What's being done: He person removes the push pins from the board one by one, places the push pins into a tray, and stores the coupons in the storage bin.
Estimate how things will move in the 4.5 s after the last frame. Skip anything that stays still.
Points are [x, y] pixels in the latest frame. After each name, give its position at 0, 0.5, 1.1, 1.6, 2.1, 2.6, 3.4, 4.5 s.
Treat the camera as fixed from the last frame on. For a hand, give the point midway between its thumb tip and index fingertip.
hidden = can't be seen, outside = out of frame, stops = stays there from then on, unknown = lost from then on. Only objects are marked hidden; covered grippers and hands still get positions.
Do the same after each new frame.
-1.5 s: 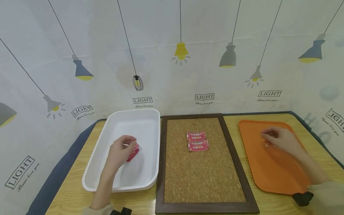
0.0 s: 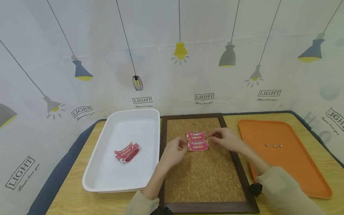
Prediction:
red paper coupon: [198, 146] [198, 145] [196, 146] [196, 146] [196, 146] [196, 146] [197, 143] [171, 135]
silver push pin: [198, 143] [198, 143] [198, 142] [198, 142] [197, 143] [197, 142] [205, 136] [237, 132]
left hand: [187, 144] [188, 144] [187, 144] [188, 144] [188, 144] [187, 144] [186, 141] [163, 137]
right hand: [208, 136] [200, 140] [197, 140] [197, 140] [196, 141] [196, 140] [205, 136] [234, 131]

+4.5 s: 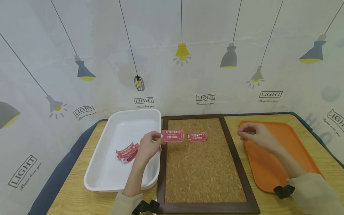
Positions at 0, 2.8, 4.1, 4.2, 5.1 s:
red paper coupon: [173, 136] [127, 147] hidden hidden [126, 147]
silver push pin: [238, 133] hidden hidden hidden [285, 146]
left hand: [164, 137] [119, 148] [141, 135] [144, 135] [181, 136]

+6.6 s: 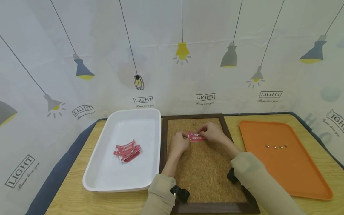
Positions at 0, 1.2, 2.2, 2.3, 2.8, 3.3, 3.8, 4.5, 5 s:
red paper coupon: [197, 137] [196, 137] [198, 136] [198, 136] [195, 132] [185, 129] [166, 130] [139, 132] [127, 137]
silver push pin: [198, 134] [198, 134] [200, 132] [201, 131] [209, 130] [219, 129] [235, 129] [254, 128] [266, 132]
left hand: [187, 137] [188, 137] [188, 137] [188, 136] [185, 133] [176, 131] [157, 132] [132, 136] [121, 140]
right hand: [199, 131] [198, 134] [200, 130] [201, 130] [208, 129] [218, 128] [232, 127] [251, 127] [261, 130]

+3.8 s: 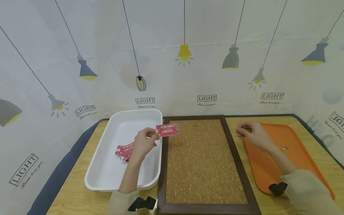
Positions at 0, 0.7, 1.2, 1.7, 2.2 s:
red paper coupon: [167, 130] [140, 133] [128, 137] [126, 141] [128, 143]
silver push pin: [236, 130] [256, 129] [268, 133] [273, 140] [272, 142]
left hand: [159, 133] [134, 136] [123, 140] [120, 144] [122, 146]
right hand: [233, 128] [252, 128] [263, 131] [269, 138] [268, 140]

